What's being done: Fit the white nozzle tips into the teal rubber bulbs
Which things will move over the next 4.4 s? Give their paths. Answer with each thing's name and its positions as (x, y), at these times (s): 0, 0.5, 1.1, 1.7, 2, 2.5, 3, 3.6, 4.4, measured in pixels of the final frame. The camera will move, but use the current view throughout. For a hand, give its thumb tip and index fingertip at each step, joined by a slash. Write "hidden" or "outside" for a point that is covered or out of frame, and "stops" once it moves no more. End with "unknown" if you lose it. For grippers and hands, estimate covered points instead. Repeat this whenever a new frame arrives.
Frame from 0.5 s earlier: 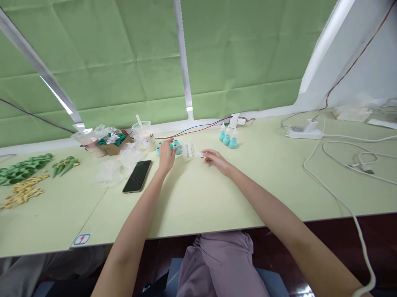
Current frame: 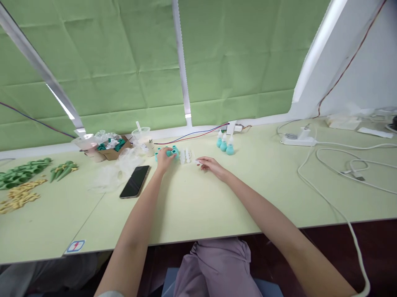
teal rubber bulb: (173, 153) (180, 158) (188, 165) (189, 166) (191, 169) (193, 170) (192, 169) (191, 167) (196, 162)
white nozzle tip: (197, 163) (195, 162) (198, 163) (197, 165) (197, 167) (197, 168) (196, 171) (198, 165) (197, 153)
left hand: (175, 153)/(172, 150) (184, 155)/(184, 152) (195, 165)/(194, 162) (196, 167)/(197, 162) (197, 170)/(197, 163) (198, 171)/(198, 164) (198, 172)/(201, 159) (200, 166)/(196, 154) (191, 158)/(193, 153)
right hand: (199, 161)/(196, 161) (199, 161)/(197, 160) (199, 161)/(198, 161) (198, 164)/(196, 163) (199, 166)/(196, 165) (198, 168)/(197, 165) (197, 169)/(196, 167) (200, 160)/(199, 152) (194, 167)/(193, 160)

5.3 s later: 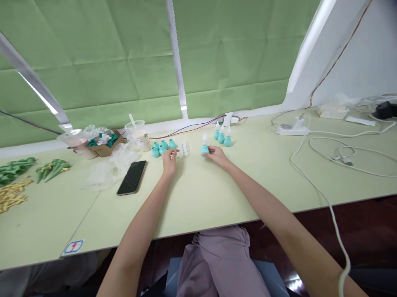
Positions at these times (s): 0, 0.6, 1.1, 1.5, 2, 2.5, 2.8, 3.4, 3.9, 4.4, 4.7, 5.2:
teal rubber bulb: (205, 150) (220, 140) (233, 143) (233, 144) stops
white nozzle tip: (205, 140) (221, 131) (234, 135) stops
left hand: (175, 151)/(179, 151) (177, 151)/(181, 152) (177, 151)/(181, 152) (178, 152)/(182, 152) (177, 152)/(181, 152) (176, 151)/(179, 151) (176, 151)/(180, 151) (179, 151)/(181, 150) (183, 151)/(182, 148) (184, 152)/(183, 145) (185, 154)/(183, 150) (189, 156)/(189, 153)
right hand: (202, 154)/(203, 152) (216, 142)/(220, 139) (231, 146)/(234, 142) (231, 147)/(233, 143) (231, 143)/(243, 134) (191, 156)/(188, 150) (187, 152)/(186, 150) (188, 148)/(188, 148) (185, 153)/(185, 152) (191, 149)/(188, 148) (189, 149)/(188, 150) (191, 151)/(191, 150)

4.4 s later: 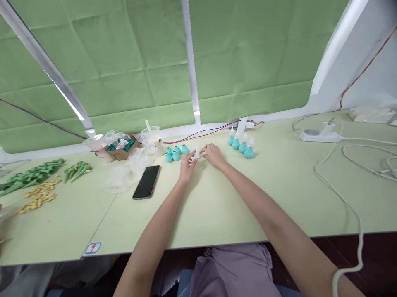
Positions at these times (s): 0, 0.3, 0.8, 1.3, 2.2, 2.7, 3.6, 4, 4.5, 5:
white nozzle tip: (195, 156) (196, 158) (202, 160) (204, 163) (206, 164) (207, 166) (212, 168) stops
left hand: (198, 158)/(197, 151) (199, 160)/(196, 156) (203, 163)/(203, 159) (207, 166)/(204, 162) (207, 164)/(206, 163) (209, 165)/(208, 165) (213, 166)/(214, 169) (213, 167)/(213, 168) (210, 164)/(212, 161) (209, 164)/(213, 162)
right hand: (204, 155)/(201, 154) (202, 155)/(201, 155) (205, 157)/(205, 156) (206, 163)/(206, 163) (208, 163)/(209, 163) (209, 165)/(208, 163) (212, 170)/(215, 167) stops

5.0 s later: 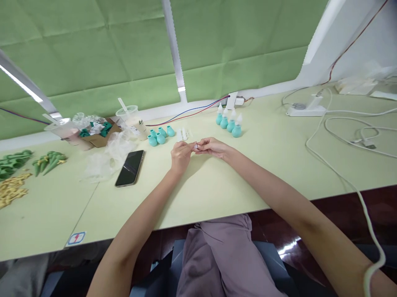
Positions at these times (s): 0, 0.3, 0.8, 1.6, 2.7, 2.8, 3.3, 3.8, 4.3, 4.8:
white nozzle tip: (197, 147) (198, 148) (195, 143) (211, 138) hidden hidden hidden hidden hidden hidden
white nozzle collar: hidden hidden hidden hidden (181, 143) (183, 144) (189, 148) (190, 148) (193, 150) (190, 146)
left hand: (194, 146)/(198, 144) (195, 146)/(199, 145) (193, 144)/(195, 139) (180, 142)/(176, 137) (183, 146)/(185, 141) (186, 146)/(186, 142) (193, 151)/(191, 146) (194, 151)/(192, 147) (195, 150)/(195, 148) (194, 146)/(192, 145)
right hand: (196, 149)/(199, 147) (197, 150)/(201, 146) (195, 142)/(194, 140) (211, 136)/(210, 136) (192, 135)/(192, 136) (190, 134)/(190, 135) (192, 144)/(192, 147) (192, 144)/(192, 147) (194, 149)/(193, 150) (192, 147)/(190, 144)

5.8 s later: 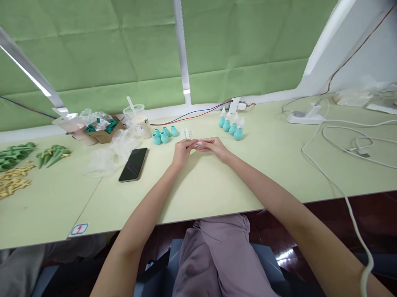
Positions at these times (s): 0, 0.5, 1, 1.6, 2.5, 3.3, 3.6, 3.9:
white nozzle collar: (198, 144) (197, 144) (192, 139) (192, 144) (196, 144) stops
right hand: (199, 143)/(195, 142) (199, 142)/(198, 142) (205, 133)/(205, 134) (203, 142)/(203, 138) (201, 142)/(202, 140) (203, 146)/(206, 144) (203, 146)/(205, 144) (201, 143)/(201, 141)

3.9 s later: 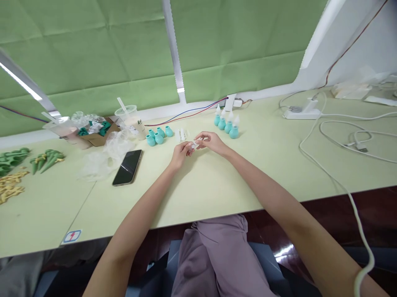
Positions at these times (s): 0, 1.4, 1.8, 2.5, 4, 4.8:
teal rubber bulb: (159, 139) (166, 139) (187, 149) (187, 150) (193, 151) (189, 146)
white nozzle tip: (195, 144) (196, 145) (198, 143) (198, 144) (201, 146) (186, 133)
white nozzle collar: (193, 146) (194, 146) (196, 144) (194, 147) (197, 149) (187, 138)
left hand: (192, 143)/(195, 149) (167, 139)/(169, 136) (191, 144)/(189, 145) (195, 149)/(193, 149) (198, 152)/(199, 150) (187, 140)/(188, 135)
right hand: (194, 144)/(195, 142) (197, 144)/(195, 143) (199, 140)/(198, 139) (196, 147)/(195, 144) (196, 150)/(195, 148) (188, 152)/(186, 147)

